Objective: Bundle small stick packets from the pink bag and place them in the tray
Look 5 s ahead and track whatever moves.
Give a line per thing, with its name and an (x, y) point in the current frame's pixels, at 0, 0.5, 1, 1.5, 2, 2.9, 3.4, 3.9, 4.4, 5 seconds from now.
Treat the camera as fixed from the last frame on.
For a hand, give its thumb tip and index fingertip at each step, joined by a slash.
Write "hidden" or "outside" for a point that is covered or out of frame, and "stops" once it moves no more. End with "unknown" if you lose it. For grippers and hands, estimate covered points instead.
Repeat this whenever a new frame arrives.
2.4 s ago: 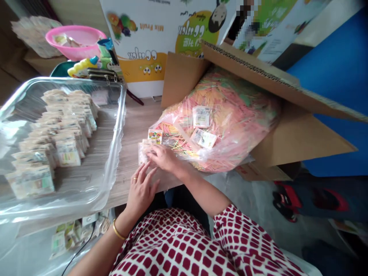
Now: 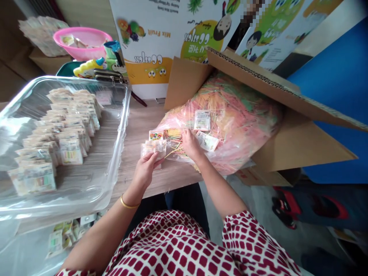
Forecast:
small clear printed packet: (158, 149) (156, 151) (157, 151) (160, 151) (167, 152) (168, 155) (157, 151) (159, 154) (169, 159) (158, 162)
bunch of small colored sticks: (181, 140) (171, 152) (180, 143) (167, 148) (176, 144) hidden hidden hidden hidden hidden
single pale stick: hidden hidden hidden hidden hidden (170, 179) (169, 182) (181, 176) (180, 153) hidden
left hand: (160, 151)/(162, 151) (157, 152)/(159, 150) (158, 153)/(160, 153) (160, 155)/(163, 152) (163, 155)/(166, 153) (167, 155)/(171, 153) (154, 150)/(158, 147) (158, 155)/(160, 153) (168, 165)/(170, 160) (159, 171)/(159, 164)
right hand: (184, 133)/(181, 133) (171, 153)/(168, 152) (180, 143)/(180, 139) (168, 154)/(166, 149) (184, 126)/(179, 145) (167, 142)/(158, 141) (170, 186)/(165, 182) (181, 187)/(175, 187) (181, 147)/(178, 144) (159, 161)/(158, 160)

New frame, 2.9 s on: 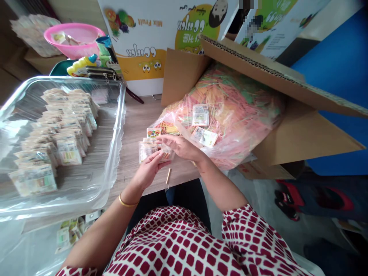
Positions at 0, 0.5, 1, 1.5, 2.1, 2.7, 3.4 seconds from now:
small clear printed packet: (165, 153) (153, 148) (155, 152) (166, 156) (155, 160) (149, 156) (149, 153)
single pale stick: (168, 176) (167, 179) (179, 173) (174, 150) hidden hidden hidden
left hand: (164, 152)/(168, 150) (150, 148)/(155, 145) (155, 153)/(157, 151) (165, 163)/(168, 157) (156, 168)/(156, 161) (152, 168)/(154, 161) (163, 170)/(164, 159)
right hand: (162, 140)/(153, 139) (169, 183)/(164, 179) (180, 184)/(174, 184) (177, 144)/(174, 141) (156, 159)/(155, 158) (175, 137)/(173, 141) (175, 160)/(175, 161)

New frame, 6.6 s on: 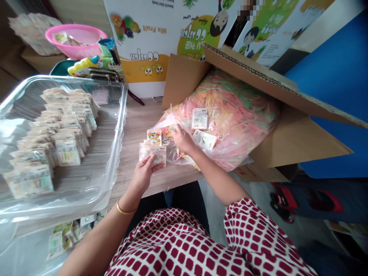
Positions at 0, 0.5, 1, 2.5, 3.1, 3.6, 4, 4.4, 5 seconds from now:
small clear printed packet: (158, 156) (160, 152) (163, 150) (170, 150) (170, 151) (169, 149) (164, 158) (149, 156) (150, 157)
bunch of small colored sticks: (173, 132) (177, 139) (174, 145) (176, 142) (174, 145) hidden hidden hidden hidden
left hand: (156, 154)/(160, 153) (163, 150)/(164, 151) (166, 150)/(165, 151) (167, 148)/(170, 148) (168, 148)/(171, 148) (171, 153)/(172, 148) (164, 163)/(165, 157) (155, 182)/(158, 172) (155, 177)/(159, 169)
right hand: (172, 132)/(171, 130) (170, 140)/(172, 141) (170, 147)/(170, 142) (177, 129)/(163, 135) (172, 134)/(160, 139) (184, 124)/(179, 115) (164, 153)/(161, 153) (157, 145)/(155, 146) (216, 115)/(213, 119)

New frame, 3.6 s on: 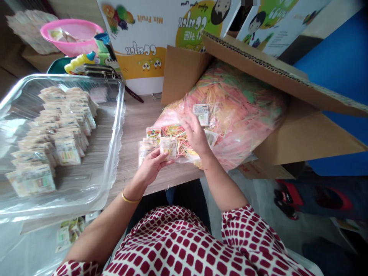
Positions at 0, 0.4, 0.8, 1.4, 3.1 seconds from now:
small clear printed packet: (168, 148) (163, 157) (148, 155) (149, 156) hidden
small clear printed packet: hidden hidden hidden (209, 110) (153, 160)
left hand: (170, 152)/(171, 147) (163, 162)/(164, 156) (155, 181)/(158, 171) (154, 176)/(158, 168) (152, 161)/(155, 155)
right hand: (183, 121)/(178, 112) (162, 151)/(160, 151) (156, 144)/(154, 144) (217, 111)/(214, 115) unknown

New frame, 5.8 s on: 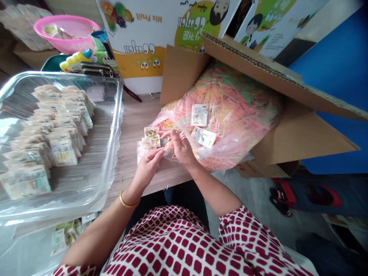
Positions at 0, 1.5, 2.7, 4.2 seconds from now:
small clear printed packet: hidden (160, 155) (148, 154) hidden
small clear printed packet: hidden hidden (213, 108) (153, 149)
right hand: (172, 130)/(163, 141) (161, 150)/(159, 150) (219, 111)/(214, 116) (175, 130)/(174, 126)

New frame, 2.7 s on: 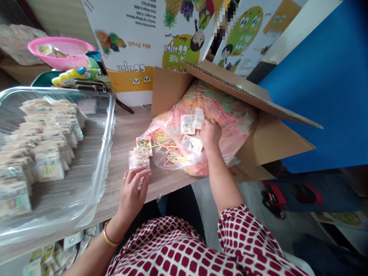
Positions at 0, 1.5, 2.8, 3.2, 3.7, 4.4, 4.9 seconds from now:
small clear printed packet: (199, 118) (145, 158) (155, 150) (155, 150) (158, 151) stops
bunch of small colored sticks: hidden (164, 138) (179, 133) (180, 132) (169, 138) (170, 139) (168, 144)
left hand: (147, 178)/(150, 172) (143, 156)/(147, 152) (154, 151)/(157, 150) (153, 152)/(155, 150) (156, 154)/(161, 153) stops
right hand: (204, 121)/(201, 124) (166, 138)/(165, 135) (183, 117)/(169, 127) (183, 116)/(180, 129) (170, 125)/(159, 140) (160, 136)/(152, 144) (169, 128)/(163, 136)

